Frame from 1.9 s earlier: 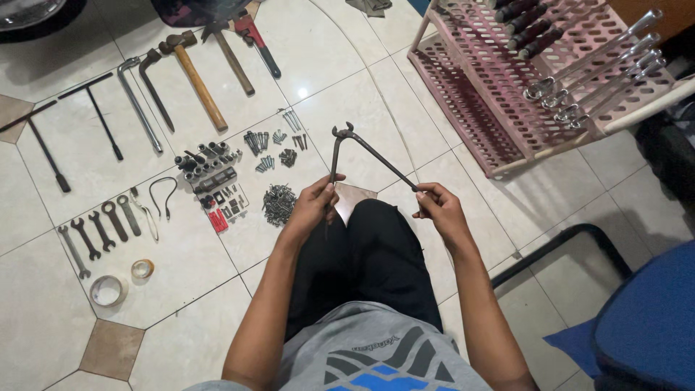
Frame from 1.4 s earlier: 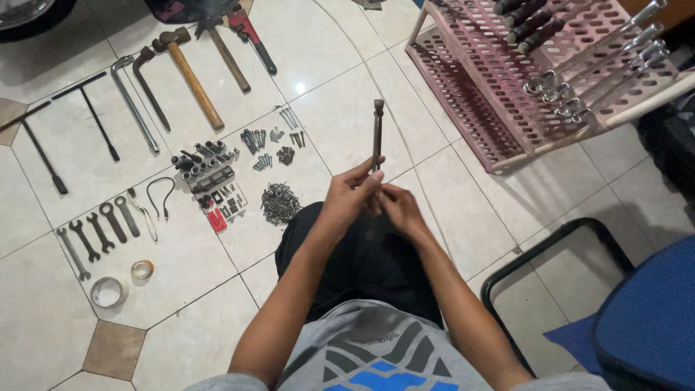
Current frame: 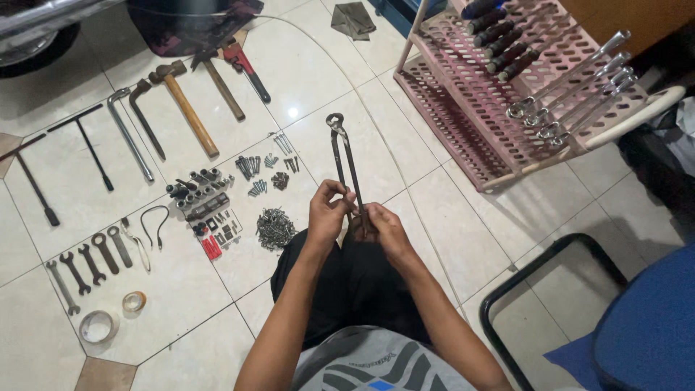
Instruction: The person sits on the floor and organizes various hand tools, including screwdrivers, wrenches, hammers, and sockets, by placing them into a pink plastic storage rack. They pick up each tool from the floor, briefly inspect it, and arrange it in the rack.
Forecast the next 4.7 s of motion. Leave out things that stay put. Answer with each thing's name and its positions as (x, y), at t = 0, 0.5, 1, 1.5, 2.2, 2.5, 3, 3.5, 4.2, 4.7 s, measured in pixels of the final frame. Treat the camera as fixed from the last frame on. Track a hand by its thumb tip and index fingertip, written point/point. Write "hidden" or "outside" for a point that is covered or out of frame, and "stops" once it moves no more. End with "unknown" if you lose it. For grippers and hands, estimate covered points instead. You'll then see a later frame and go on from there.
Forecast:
dark steel pincers: (344, 165) (357, 157) (354, 170) (369, 180) (505, 154) (527, 155) (536, 158) (514, 149) stops
left hand: (353, 193)/(345, 192) (330, 197)/(324, 190) (341, 201)/(342, 190) (367, 210)/(365, 198) (480, 177)/(483, 164) (501, 169)/(504, 161) (517, 168)/(517, 159) (473, 190)/(474, 182) (340, 200)/(343, 194) (259, 111)/(256, 111)
right hand: (372, 206)/(357, 212) (409, 191)/(405, 188) (382, 214)/(381, 207) (376, 227)/(368, 219) (476, 196)/(467, 187) (508, 176)/(500, 168) (523, 177)/(513, 173) (471, 199)/(466, 197) (348, 204)/(344, 202) (272, 126)/(276, 123)

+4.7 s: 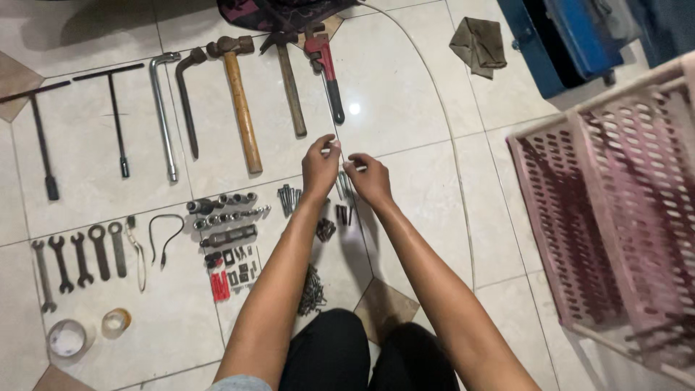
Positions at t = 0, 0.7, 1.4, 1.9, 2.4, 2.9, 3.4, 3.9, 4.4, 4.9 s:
red pipe wrench: (328, 74) (334, 84) (378, 181) (402, 297) outside (443, 389) (445, 378) (460, 369) (459, 363) (436, 364)
left hand: (337, 143)/(332, 137) (343, 110)/(346, 109) (384, 220)/(385, 210) (396, 357)/(400, 324) outside outside outside outside/(433, 377) (389, 375)/(389, 356) (350, 334)/(357, 332)
right hand: (346, 164)/(352, 158) (345, 130)/(353, 124) (383, 239)/(373, 232) (450, 348)/(430, 305) outside/(496, 372) (511, 357)/(500, 356) (522, 336)/(506, 328) (530, 339)/(487, 297) (550, 364)/(536, 323) (529, 378)/(504, 343)

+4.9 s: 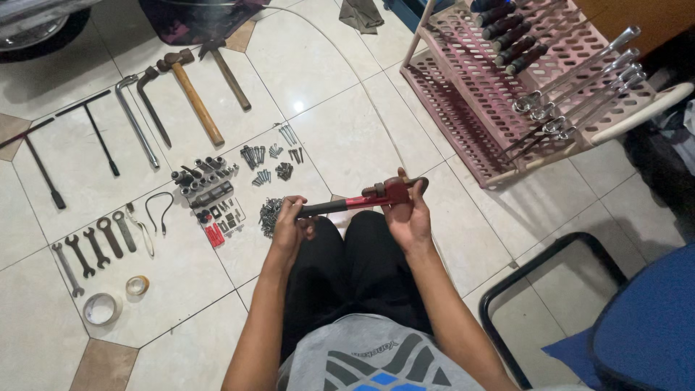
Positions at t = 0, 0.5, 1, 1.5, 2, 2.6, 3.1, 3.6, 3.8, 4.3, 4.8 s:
red pipe wrench: (364, 201) (375, 204) (358, 201) (360, 214) (365, 213) (403, 209) (463, 161) (500, 126) (505, 124) stops
left hand: (298, 202)/(305, 203) (317, 214)/(332, 219) (295, 191)/(306, 200) (301, 209)/(319, 222) (308, 217)/(324, 219) (362, 243)/(368, 251) (430, 191)/(431, 200) (463, 154)/(465, 163) (468, 158)/(471, 159) (480, 150)/(484, 148) (482, 146)/(484, 145)
right hand: (422, 182)/(403, 171) (443, 174)/(418, 162) (419, 187)/(396, 180) (426, 187)/(404, 186) (424, 189)/(413, 195) (434, 199)/(423, 189) (446, 183)/(440, 176) (486, 142)/(478, 139) (479, 148)/(473, 145) (487, 144)/(481, 145) (492, 140)/(485, 140)

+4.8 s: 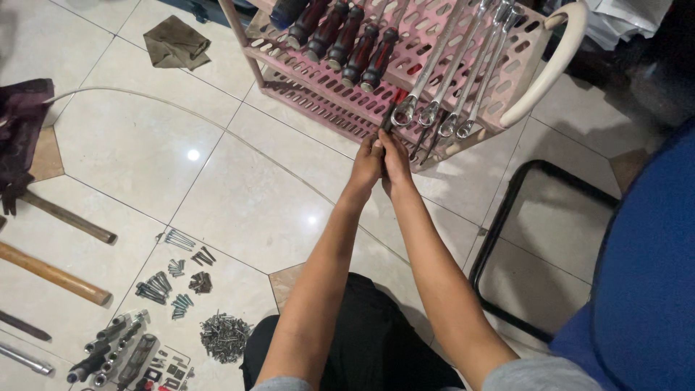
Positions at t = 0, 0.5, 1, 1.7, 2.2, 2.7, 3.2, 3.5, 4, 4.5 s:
red pipe wrench: (392, 111) (387, 110) (367, 109) stops
claw hammer with dull wooden handle: (65, 218) (65, 218) (65, 218) (65, 218) (70, 213) (79, 235) (152, 297) (177, 316) (197, 316) (192, 325)
left hand: (379, 141)/(381, 133) (375, 140)/(378, 133) (301, 273)/(311, 265) (130, 293)/(136, 283) (87, 242)/(116, 236) (93, 242)/(111, 231) (135, 303)/(142, 285) (158, 323)/(172, 305) (178, 328)/(185, 305) outside/(109, 353)
right hand: (384, 133)/(378, 133) (378, 130)/(372, 133) (322, 250)/(316, 246) (163, 290)/(166, 285) (98, 240)/(107, 222) (105, 250)/(116, 239) (180, 347)/(192, 328) (206, 377)/(217, 351) (228, 370)/(230, 366) (237, 316)/(249, 322)

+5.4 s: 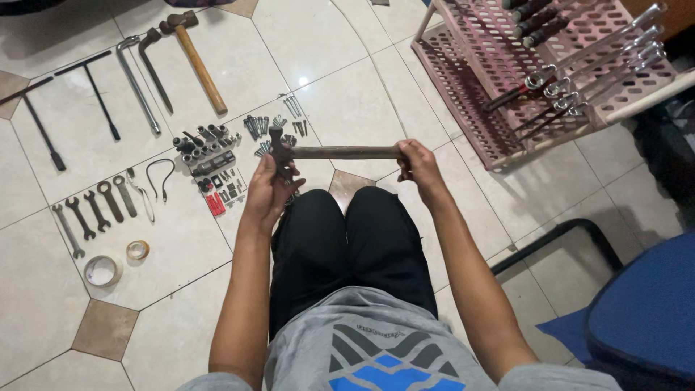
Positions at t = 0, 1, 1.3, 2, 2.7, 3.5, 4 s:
claw hammer with dull wooden handle: (339, 153) (336, 156) (385, 129) (473, 62) (489, 41) (493, 43) (494, 49)
left hand: (267, 156)/(285, 151) (311, 127)/(348, 124) (377, 177)/(384, 165) (450, 91)/(453, 92) (462, 73)/(464, 65) (457, 74)/(461, 73) (450, 81)/(448, 82)
right hand: (403, 142)/(396, 150) (349, 208)/(341, 207) (375, 179)/(371, 175) (458, 91)/(448, 92) (469, 75)/(465, 76) (475, 74)/(470, 75) (470, 80)/(464, 85)

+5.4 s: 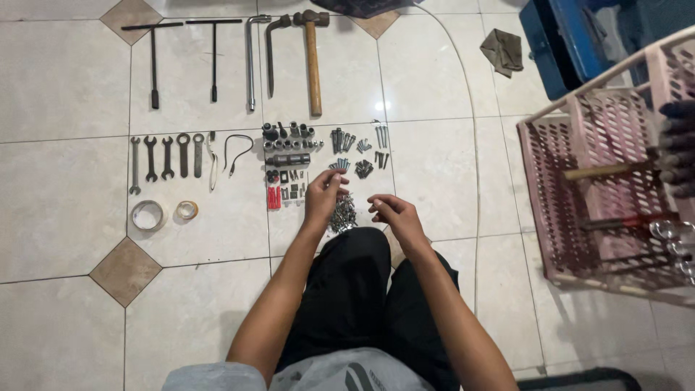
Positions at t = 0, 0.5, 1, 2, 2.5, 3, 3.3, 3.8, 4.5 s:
ball-peen hammer with yellow wooden handle: (313, 64) (312, 67) (327, 67) (383, 181) (388, 213) (422, 236) (459, 246) (445, 242) (434, 242)
left hand: (338, 175)/(345, 171) (319, 96)/(308, 90) (332, 93)/(325, 97) (338, 107)/(379, 113) (301, 159)/(359, 140) (350, 179)/(378, 180) (374, 212)/(399, 213) (385, 196)/(397, 203) (442, 153)/(444, 161)
right hand: (377, 202)/(370, 202) (326, 114)/(330, 112) (327, 110)/(339, 111) (388, 235)/(389, 221) (416, 281)/(410, 263) (484, 288)/(481, 272) (561, 266)/(562, 263) (537, 274)/(520, 277) (474, 301)/(453, 316)

